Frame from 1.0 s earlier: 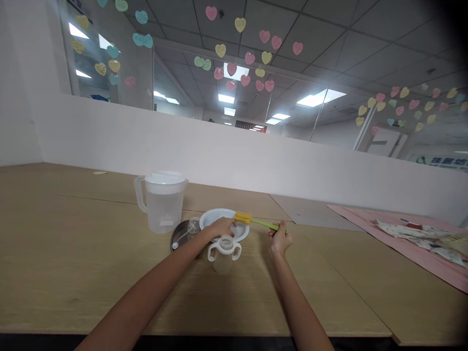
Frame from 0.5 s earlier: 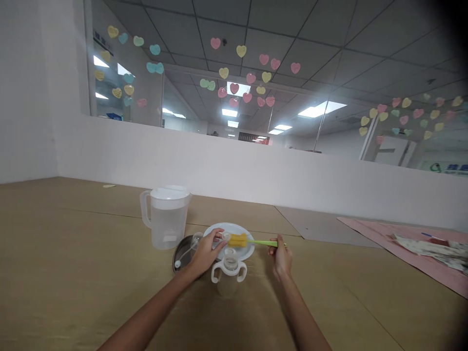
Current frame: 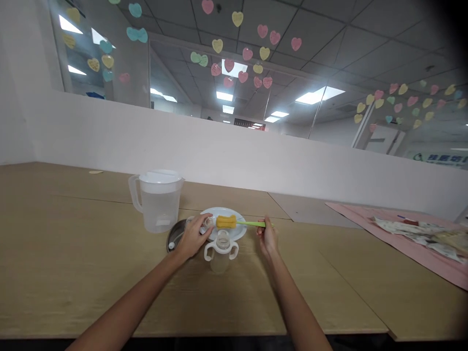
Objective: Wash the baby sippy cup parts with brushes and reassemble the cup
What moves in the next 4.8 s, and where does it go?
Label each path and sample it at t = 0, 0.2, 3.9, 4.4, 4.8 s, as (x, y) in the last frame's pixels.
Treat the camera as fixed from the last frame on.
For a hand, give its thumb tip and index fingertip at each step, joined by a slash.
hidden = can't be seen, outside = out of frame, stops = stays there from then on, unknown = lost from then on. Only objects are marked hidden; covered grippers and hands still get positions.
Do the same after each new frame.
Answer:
yellow sponge brush with green handle: (241, 223) (240, 226) (254, 220) (255, 220) (238, 216)
left hand: (212, 227)/(211, 217) (209, 228)/(209, 220) (231, 217)/(237, 204) (223, 234)/(223, 236) (213, 221)/(208, 210)
right hand: (267, 216)/(261, 223) (265, 217)/(260, 224) (270, 222)/(271, 225) (272, 221)/(273, 225) (261, 212)/(260, 217)

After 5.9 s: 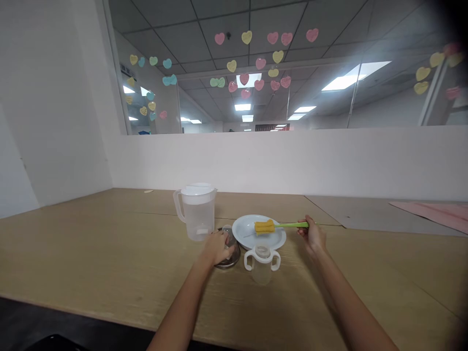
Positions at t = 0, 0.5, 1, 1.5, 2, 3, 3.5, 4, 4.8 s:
yellow sponge brush with green handle: (281, 225) (281, 227) (283, 226) (283, 226) (283, 227) (286, 215) (277, 222) (279, 234) (284, 252)
clear sippy cup with white handles: (262, 262) (262, 262) (262, 262) (262, 262) (262, 262) (249, 225) (240, 225) (263, 249) (268, 267)
white screw collar ring: (228, 240) (227, 249) stops
left hand: (234, 245)/(228, 244) (225, 239)/(231, 239) (222, 240)/(228, 242) (229, 243)/(230, 246) (227, 245)/(228, 247) (261, 228)/(253, 211) (252, 231)/(255, 217) (274, 254)/(265, 234) (226, 225)/(225, 228)
right hand: (305, 216)/(302, 221) (305, 216)/(302, 222) (308, 217)/(305, 222) (307, 217)/(305, 221) (307, 217)/(305, 221) (315, 209)/(308, 217) (303, 211)/(296, 219) (292, 233)/(295, 234) (276, 220)/(281, 227)

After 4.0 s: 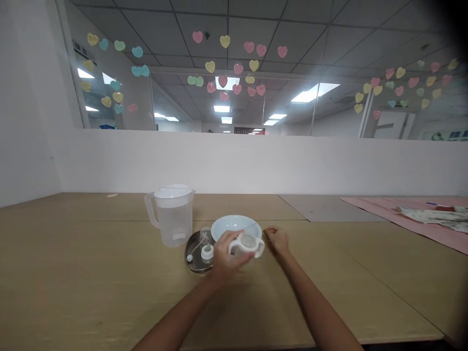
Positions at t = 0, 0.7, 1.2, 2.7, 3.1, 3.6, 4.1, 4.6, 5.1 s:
yellow sponge brush with green handle: (256, 232) (261, 249) stops
clear sippy cup with white handles: (241, 248) (246, 264) stops
thin wire straw brush: (229, 234) (229, 234) hidden (241, 200) (220, 208) (219, 210) (219, 212) (218, 214) hidden
clear nipple with weighted straw: (195, 249) hidden hidden (223, 225) (223, 228) (219, 225) (217, 222) (223, 222) (228, 232)
left hand: (251, 251)/(243, 233) (205, 228)/(204, 231) (199, 242)/(199, 241) (226, 225)/(229, 222) (227, 227)/(230, 226) (223, 225)/(226, 223) (222, 224)/(224, 222) (223, 226)/(226, 226) (228, 233)/(232, 231)
right hand: (267, 230)/(270, 231) (253, 219)/(258, 226) unknown

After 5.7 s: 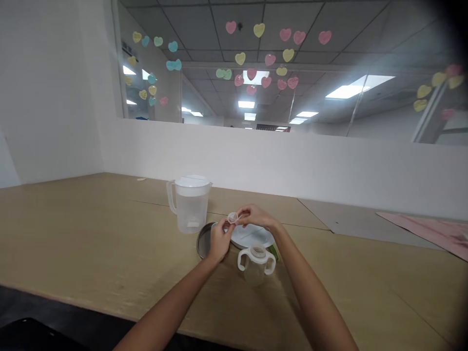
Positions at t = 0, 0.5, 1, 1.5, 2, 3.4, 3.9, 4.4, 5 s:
white screw collar ring: (217, 244) (217, 244) (217, 244) hidden hidden (232, 224) (222, 221) (224, 224) (226, 219)
clear nipple with weighted straw: (233, 217) (263, 224) (249, 221) (258, 214) (257, 215) (238, 217) (235, 223) (234, 222) (235, 219)
left hand: (236, 224)/(236, 223) (238, 227)/(240, 227) (218, 221)/(221, 220) (220, 233)/(223, 231) unknown
right hand: (237, 224)/(236, 220) (256, 226)/(255, 224) (249, 225)/(245, 220) (258, 214)/(249, 201) (255, 218)/(247, 205) (233, 221)/(235, 220) (232, 225)/(226, 222) stops

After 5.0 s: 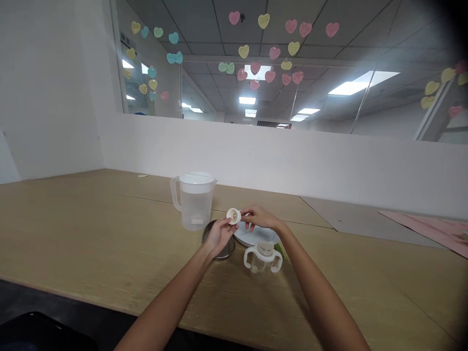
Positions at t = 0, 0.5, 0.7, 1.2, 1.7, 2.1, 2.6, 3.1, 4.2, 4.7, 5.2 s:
white screw collar ring: (233, 216) (233, 220) (236, 218) (235, 218) (236, 220) (236, 224) (271, 226) (267, 248) (267, 246) (263, 248) (262, 248)
clear nipple with weighted straw: (241, 216) (242, 218) (245, 214) (240, 214) (241, 217) (240, 221) (274, 218) (267, 239) stops
left hand: (232, 220)/(233, 216) (235, 222)/(235, 219) (236, 220)/(236, 211) (233, 220)/(235, 212) (232, 215)/(240, 217) (233, 227)/(239, 235) (258, 245)/(253, 222) (268, 263)/(262, 232) (267, 258)/(264, 242) (266, 261)/(258, 229) (267, 265)/(259, 230)
right hand: (238, 220)/(235, 221) (238, 222)/(236, 224) (241, 219)/(241, 219) (242, 214)/(242, 216) (241, 217)/(238, 212) (242, 218)/(239, 220) (274, 218)/(270, 218) (270, 238)/(266, 226) (274, 249)/(280, 232) (274, 247)/(271, 230) (270, 249)/(261, 233)

